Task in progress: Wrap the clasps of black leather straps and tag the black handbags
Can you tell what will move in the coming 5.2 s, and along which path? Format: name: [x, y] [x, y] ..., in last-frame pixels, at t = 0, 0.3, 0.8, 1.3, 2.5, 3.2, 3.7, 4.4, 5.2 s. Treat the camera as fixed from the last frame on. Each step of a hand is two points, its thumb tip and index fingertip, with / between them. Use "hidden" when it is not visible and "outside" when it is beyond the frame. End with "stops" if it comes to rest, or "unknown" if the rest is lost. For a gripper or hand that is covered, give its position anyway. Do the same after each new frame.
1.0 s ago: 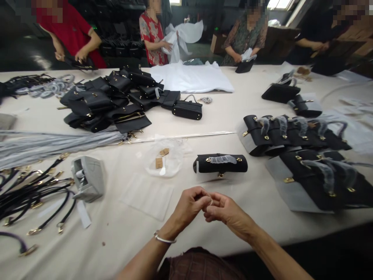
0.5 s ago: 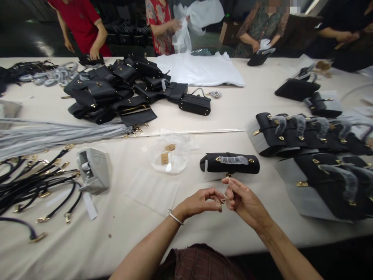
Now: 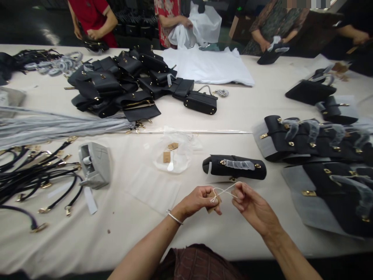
brown paper tag with string: [214, 203] [214, 203] [214, 209] [218, 199] hidden [223, 175] [227, 179] [224, 161] [204, 154]
left hand: [221, 201]/[220, 202] [220, 194]/[219, 203] [221, 198]/[220, 208] [205, 191]/[206, 189] [239, 164]/[236, 163] [235, 153]/[230, 153] [231, 145]/[226, 145] [220, 182]/[229, 177] [202, 150]/[200, 155]
right hand: [241, 184]/[233, 185] [230, 195]/[228, 188] [219, 198]/[217, 201] [238, 180]/[235, 184] [237, 165]/[239, 164] [230, 173]/[231, 172] [227, 171]/[227, 174] [228, 164]/[230, 167] [246, 167]/[245, 156]

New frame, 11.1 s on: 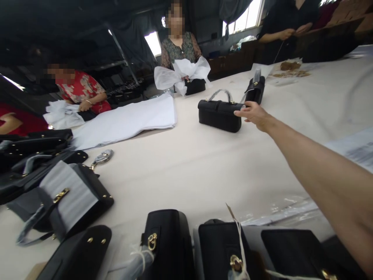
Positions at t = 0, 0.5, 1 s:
black handbag with wrapped handle: [220, 116] [206, 121] hidden
right hand: [234, 111]/[241, 105] [206, 125]/[216, 113] unknown

